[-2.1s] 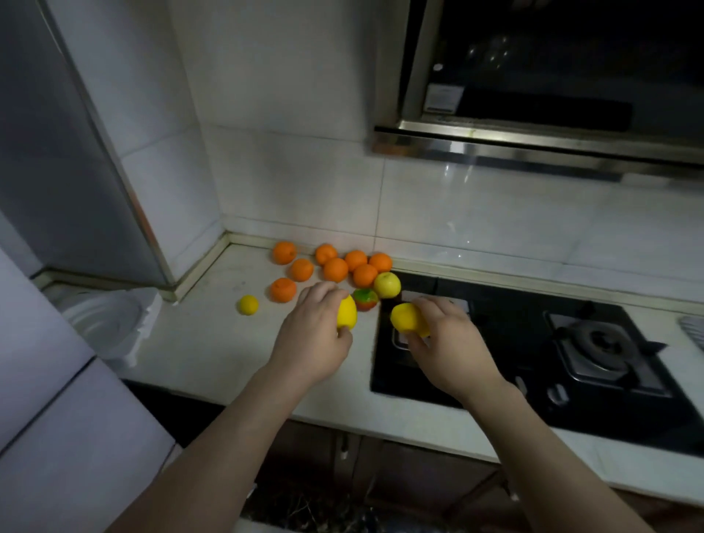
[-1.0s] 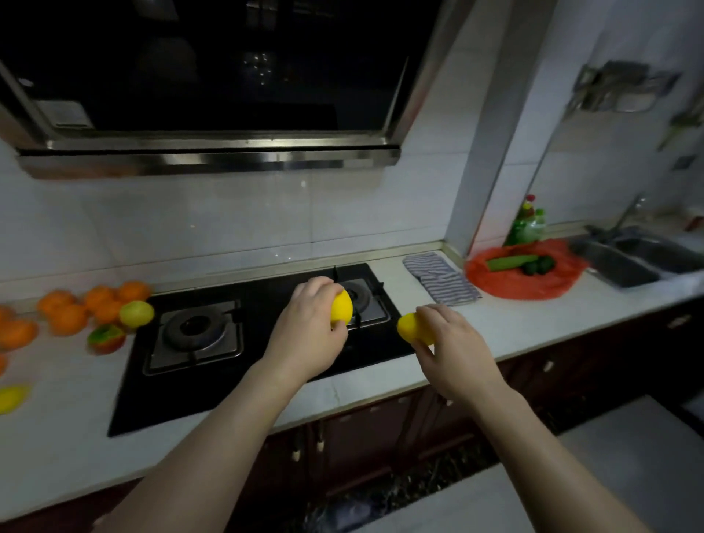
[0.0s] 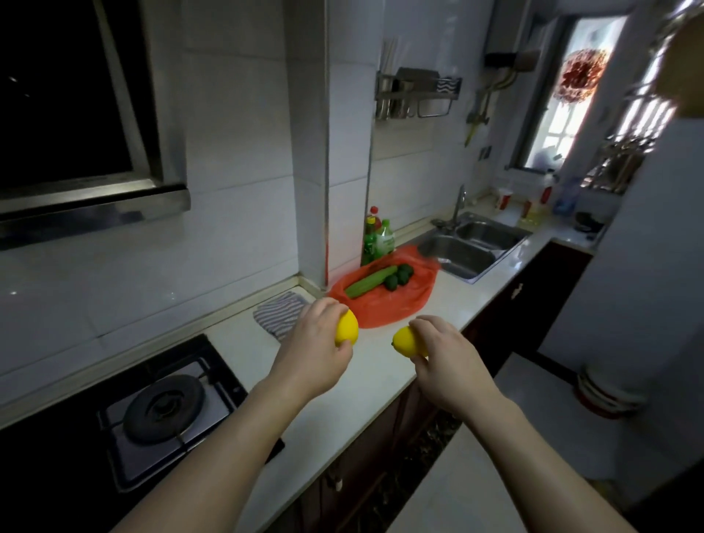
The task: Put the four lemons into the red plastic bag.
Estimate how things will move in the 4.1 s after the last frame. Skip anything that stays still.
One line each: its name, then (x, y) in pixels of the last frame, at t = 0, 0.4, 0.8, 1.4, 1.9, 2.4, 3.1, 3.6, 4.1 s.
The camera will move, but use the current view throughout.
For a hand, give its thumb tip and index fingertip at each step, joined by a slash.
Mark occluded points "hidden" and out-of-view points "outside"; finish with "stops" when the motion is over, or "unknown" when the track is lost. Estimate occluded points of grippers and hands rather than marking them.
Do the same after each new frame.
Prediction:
yellow lemon: (345, 327) (407, 288) (399, 273) (386, 250) (380, 266) (371, 289) stops
yellow lemon: (408, 342) (461, 293) (442, 275) (416, 254) (398, 270) (384, 287) stops
left hand: (345, 338)/(348, 310) (415, 294)/(408, 269) (406, 275)/(400, 257) (392, 250)/(386, 236) (386, 265)/(378, 254) (377, 289)/(368, 277) (376, 299)/(369, 286) (375, 291)/(364, 278) (380, 271)/(366, 260)
right hand: (413, 354)/(410, 329) (470, 300)/(462, 283) (451, 278)/(439, 263) (423, 253)/(411, 244) (407, 266)/(391, 258) (393, 281)/(377, 279) (390, 286)/(374, 285) (392, 281)/(375, 275) (393, 262)/(383, 254)

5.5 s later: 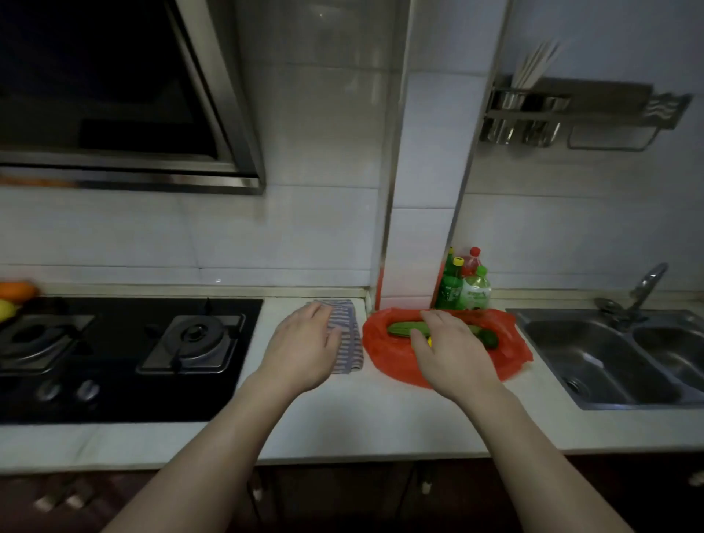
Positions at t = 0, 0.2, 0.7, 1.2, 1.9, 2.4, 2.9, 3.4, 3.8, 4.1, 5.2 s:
left hand: (336, 326)/(331, 309) (250, 329)/(248, 309) (7, 371)/(20, 344) outside outside outside outside outside outside outside outside
right hand: (415, 327)/(422, 311) (335, 331)/(344, 320) (112, 364)/(143, 335) outside/(26, 312) outside outside outside outside outside outside outside

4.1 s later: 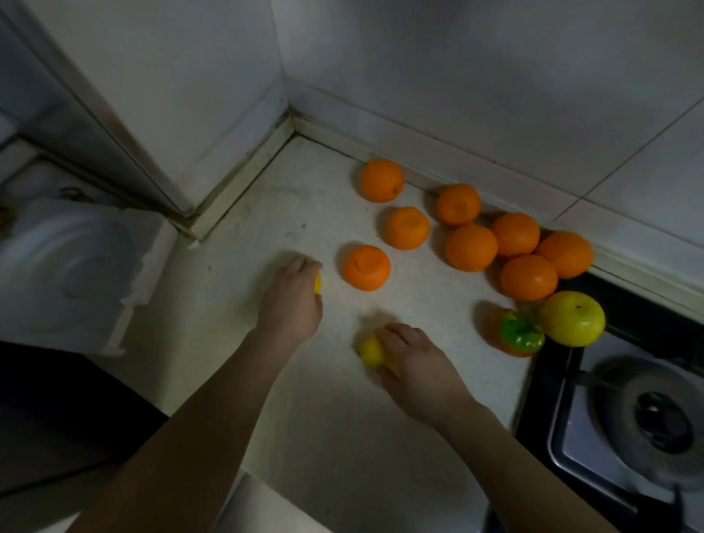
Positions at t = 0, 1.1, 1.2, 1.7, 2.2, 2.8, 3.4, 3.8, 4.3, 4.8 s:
yellow lemon: (315, 282) (333, 479) outside hidden hidden hidden hidden hidden hidden hidden
yellow lemon: (375, 351) (436, 509) outside outside hidden hidden hidden hidden hidden hidden
left hand: (318, 292)/(317, 262) (347, 495)/(350, 422) outside/(354, 490) unknown
right hand: (375, 370)/(374, 330) outside/(450, 493) outside unknown

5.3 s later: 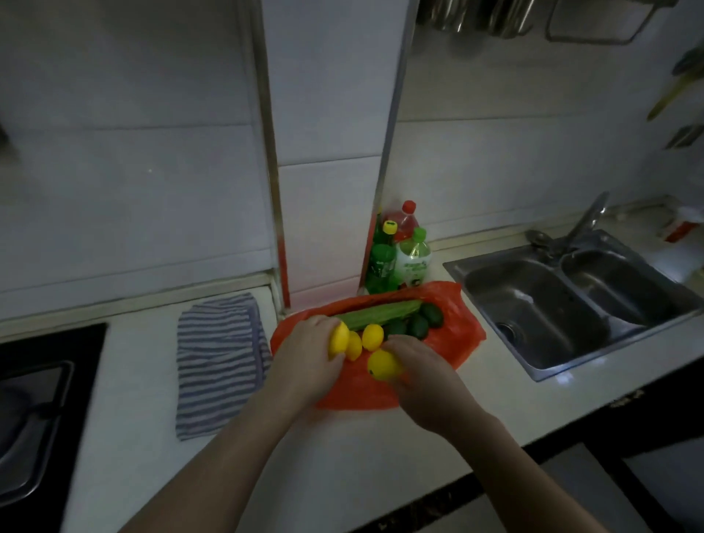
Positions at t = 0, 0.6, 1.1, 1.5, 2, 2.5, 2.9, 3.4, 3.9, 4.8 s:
yellow lemon: (338, 340) (338, 338) (316, 345) stops
yellow lemon: (384, 365) (368, 345) (338, 345) (329, 349) (327, 351) (330, 347) stops
left hand: (342, 351)/(342, 321) (340, 341)/(341, 325) (319, 346)/(318, 330) (311, 354)/(313, 334) (308, 355)/(311, 333) (317, 351)/(316, 330) (315, 349)/(308, 318) (308, 333)/(302, 304) (335, 331)/(323, 295) (329, 463)/(313, 404)
right hand: (388, 371)/(380, 340) (379, 347)/(362, 323) (348, 343)/(326, 325) (339, 347)/(318, 334) (339, 349)/(318, 336) (341, 346)/(323, 328) (340, 343)/(331, 317) (341, 331)/(343, 305) (407, 328)/(410, 295) (483, 442)/(474, 379)

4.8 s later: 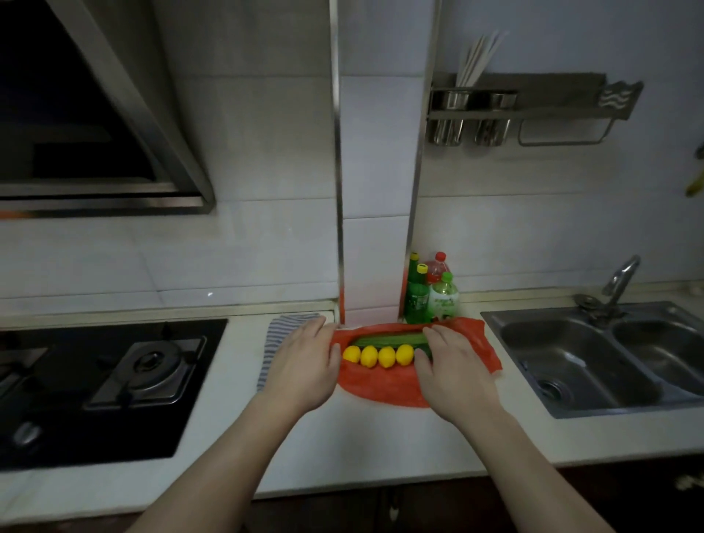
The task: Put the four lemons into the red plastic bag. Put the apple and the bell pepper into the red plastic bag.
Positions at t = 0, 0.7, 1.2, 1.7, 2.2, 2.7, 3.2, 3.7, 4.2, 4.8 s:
left hand: (337, 341)/(335, 320) (49, 376)/(63, 348) outside outside outside outside outside outside outside outside
right hand: (418, 346)/(425, 323) (152, 369)/(174, 339) outside outside outside outside outside outside outside outside

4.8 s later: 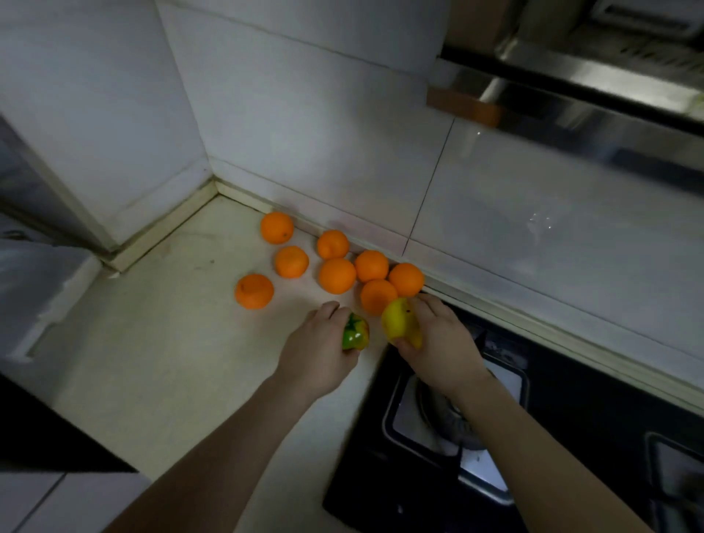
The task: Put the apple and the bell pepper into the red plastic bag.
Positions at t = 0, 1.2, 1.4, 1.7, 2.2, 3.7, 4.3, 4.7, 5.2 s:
yellow-green apple: (403, 321) outside hidden hidden hidden hidden hidden outside outside
green and red bell pepper: (352, 332) outside hidden hidden hidden hidden outside outside outside
left hand: (358, 348)/(349, 316) outside unknown

